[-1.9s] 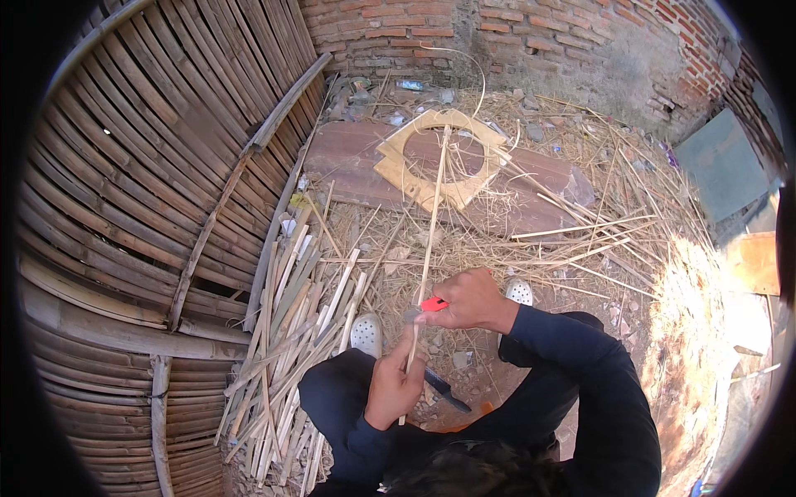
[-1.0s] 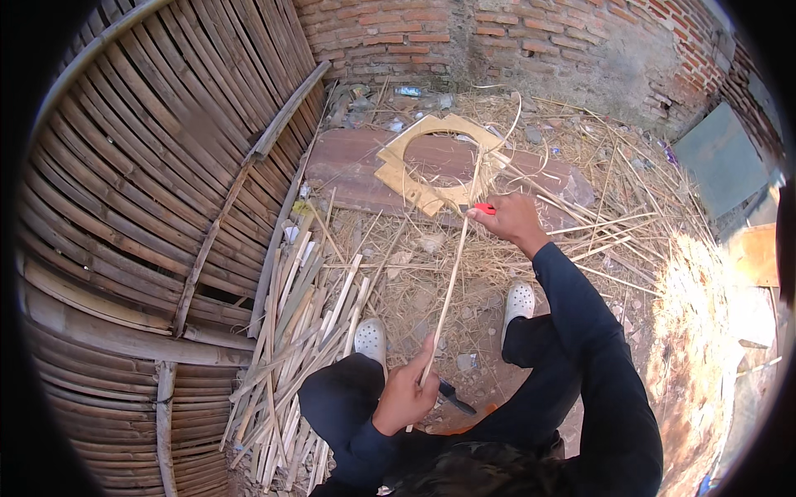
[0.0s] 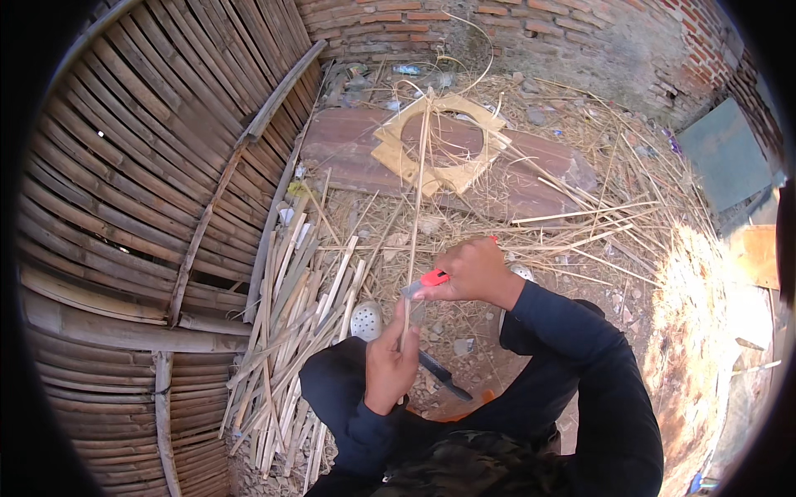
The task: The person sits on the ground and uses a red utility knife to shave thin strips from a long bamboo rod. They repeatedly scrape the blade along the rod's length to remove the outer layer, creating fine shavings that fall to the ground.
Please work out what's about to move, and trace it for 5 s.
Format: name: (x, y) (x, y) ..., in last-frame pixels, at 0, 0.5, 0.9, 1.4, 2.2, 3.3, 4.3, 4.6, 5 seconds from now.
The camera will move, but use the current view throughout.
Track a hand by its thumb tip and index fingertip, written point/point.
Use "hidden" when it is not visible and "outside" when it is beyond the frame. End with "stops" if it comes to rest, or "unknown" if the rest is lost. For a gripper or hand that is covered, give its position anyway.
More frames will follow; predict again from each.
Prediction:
long bamboo strip: (413, 246) (415, 247) (434, 254) (420, 240) (412, 233) (438, 246) (448, 260) (400, 244) (407, 245)
red utility knife: (435, 278) (434, 274) (459, 215) (464, 243) (454, 256) (463, 216) (479, 229) (485, 233) (483, 266)
left hand: (415, 329)/(403, 303) (415, 338)/(407, 307) (422, 347)/(415, 314) (417, 343)/(408, 314) (413, 339)/(401, 305) (422, 352)/(414, 319) (422, 357)/(418, 328) (405, 342)/(393, 316) (408, 342)/(397, 313)
right hand: (418, 297)/(453, 273) (418, 300)/(445, 274) (443, 241)/(470, 220) (461, 248)/(459, 231) (453, 259)/(445, 244) (459, 226)/(474, 212) (508, 170)/(510, 181) (521, 184)/(471, 245) (552, 218)/(472, 296)

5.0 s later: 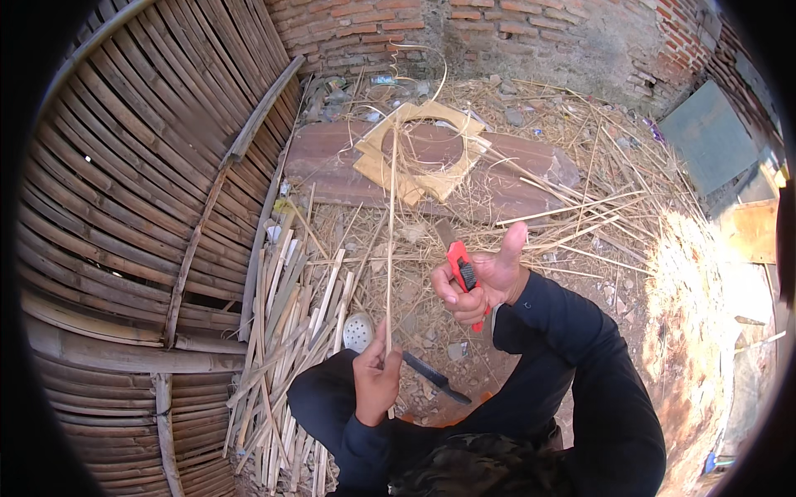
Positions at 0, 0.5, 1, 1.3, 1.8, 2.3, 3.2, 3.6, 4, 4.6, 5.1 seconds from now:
long bamboo strip: (391, 255) (391, 255) (389, 255) (385, 257) (391, 259) (412, 269) (393, 260) (398, 261) (408, 271) (402, 266) (436, 274)
red utility knife: (463, 270) (454, 266) (434, 270) (415, 301) (412, 293) (432, 224) (411, 303) (412, 308) (422, 244) (423, 242) (471, 186)
left hand: (398, 350)/(386, 322) (400, 350)/(386, 322) (399, 350)/(385, 322) (399, 351)/(385, 321) (398, 357)/(388, 328) (408, 366)/(400, 335) (404, 358)/(392, 329) (409, 359)/(401, 327) (409, 367)/(401, 334) (405, 370)/(399, 338) (417, 390)/(416, 359)
right hand: (529, 217)/(454, 300) (488, 234)/(440, 289) (411, 290)/(427, 277) (405, 322)/(431, 297) (402, 309)/(427, 286) (414, 248)/(440, 238) (401, 321)/(424, 294) (404, 301)/(431, 286) (411, 262)/(437, 253) (414, 251)/(442, 235) (457, 193)/(480, 188)

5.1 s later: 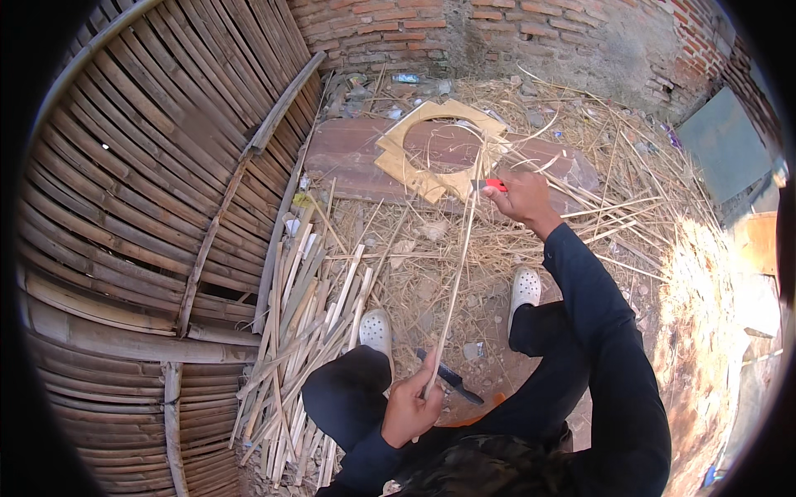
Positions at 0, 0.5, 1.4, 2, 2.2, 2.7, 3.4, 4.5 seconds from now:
long bamboo strip: (459, 271) (429, 260) (427, 234) (448, 248) (482, 263) (430, 235) (417, 240) (419, 248)
red utility knife: (495, 185) (480, 200) (448, 233) (475, 188) (528, 161) (444, 287) (435, 288) (441, 262)
left hand: (435, 387)/(435, 355) (428, 357)/(420, 328) (430, 315)/(426, 288) (444, 335)/(441, 308) (458, 347)/(458, 323) (428, 324)/(425, 297) (423, 327)/(416, 299) (424, 338)/(416, 306)
right hand: (482, 191)/(503, 187) (485, 190)/(493, 218) (437, 245)/(464, 233) (464, 192)/(485, 192) (510, 155)/(526, 173) (434, 298)/(461, 280) (423, 290)/(450, 273) (427, 276)/(457, 256)

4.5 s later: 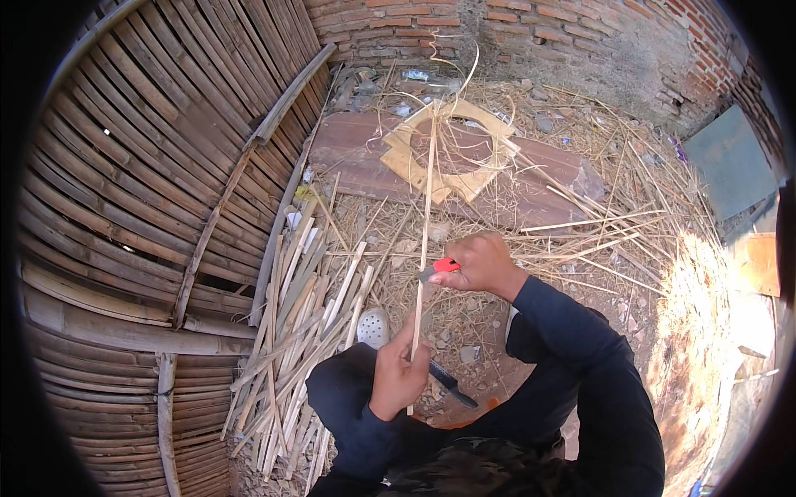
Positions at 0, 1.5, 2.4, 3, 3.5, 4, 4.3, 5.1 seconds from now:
long bamboo strip: (424, 251) (437, 248) (434, 254) (468, 273) (455, 258) (435, 247) (433, 254) (410, 242)
red utility knife: (445, 266) (454, 288) (450, 273) (513, 174) (488, 214) (453, 266) (443, 303) (435, 286)
left hand: (425, 343)/(418, 310) (434, 347)/(428, 316) (426, 355)/(420, 322) (443, 374)/(442, 339) (436, 360)/(432, 330) (423, 354)/(418, 319) (417, 357)/(415, 323) (414, 345)/(406, 310)
right hand: (431, 280)/(462, 261) (440, 302)/(471, 283) (431, 296)/(462, 273) (499, 172)/(518, 179) (488, 208)/(507, 226) (439, 277)/(468, 262) (429, 318)/(459, 301) (437, 300)/(440, 280)

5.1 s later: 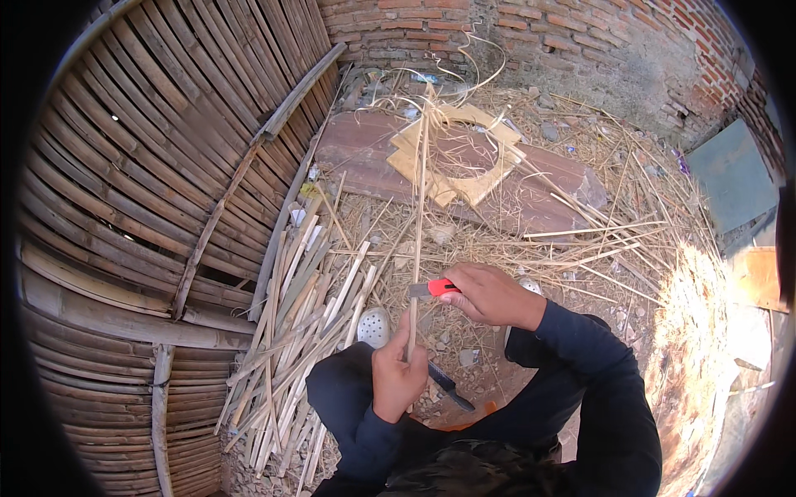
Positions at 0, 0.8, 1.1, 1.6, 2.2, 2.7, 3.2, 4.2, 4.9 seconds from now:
long bamboo strip: (418, 242) (423, 253) (418, 257) (432, 268) (435, 270) (468, 286) (461, 283) (461, 236) (440, 242)
red utility knife: (442, 287) (446, 273) (437, 284) (457, 248) (464, 231) (520, 182) (505, 191) (477, 223) (449, 270)
left hand: (418, 345)/(411, 310) (416, 356)/(413, 321) (412, 350)/(406, 315) (419, 355)/(415, 321) (422, 355)/(420, 321) (428, 390)/(435, 363) (438, 377)/(435, 344) (450, 295)/(455, 274) (433, 306)/(439, 285)
right hand: (443, 302)/(447, 282) (438, 290)/(463, 276) (430, 296)/(456, 278) (448, 263)/(473, 250) (454, 242)/(478, 230) (510, 183)/(525, 189) (506, 191)/(510, 208) (464, 234)/(489, 230) (441, 274)/(461, 264)

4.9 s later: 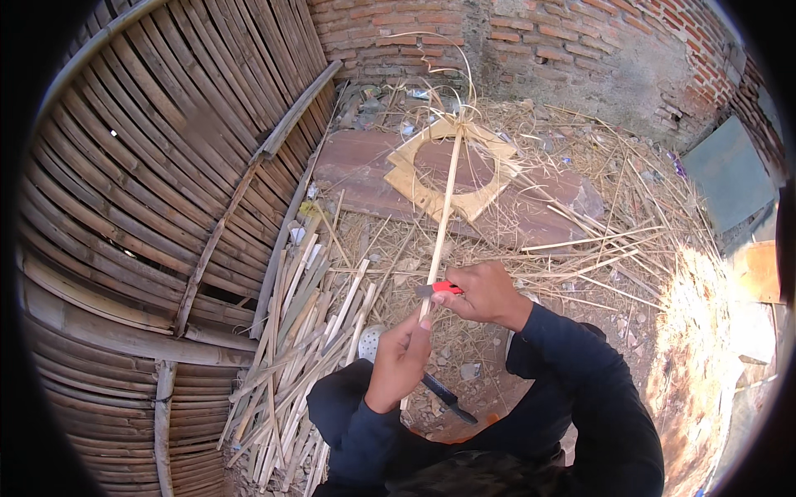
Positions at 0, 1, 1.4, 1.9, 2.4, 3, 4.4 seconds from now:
long bamboo strip: (435, 261) (444, 265) (460, 270) (493, 290) (439, 267) (449, 272) (493, 292)
red utility knife: (445, 288) (462, 257) (490, 215) (541, 190) (466, 286) (479, 234) (546, 182)
left hand: (430, 324)/(435, 303) (439, 339)/(443, 312) (447, 352)/(451, 327) (465, 372)/(469, 345) (434, 339)/(436, 312) (431, 345)/(445, 328) (462, 370)/(473, 350)
right hand: (437, 292)/(457, 282) (452, 259)/(473, 256) (478, 215)/(497, 217) (527, 179)/(537, 190) (454, 292)/(478, 282) (457, 250)/(480, 249) (530, 173)/(538, 186)

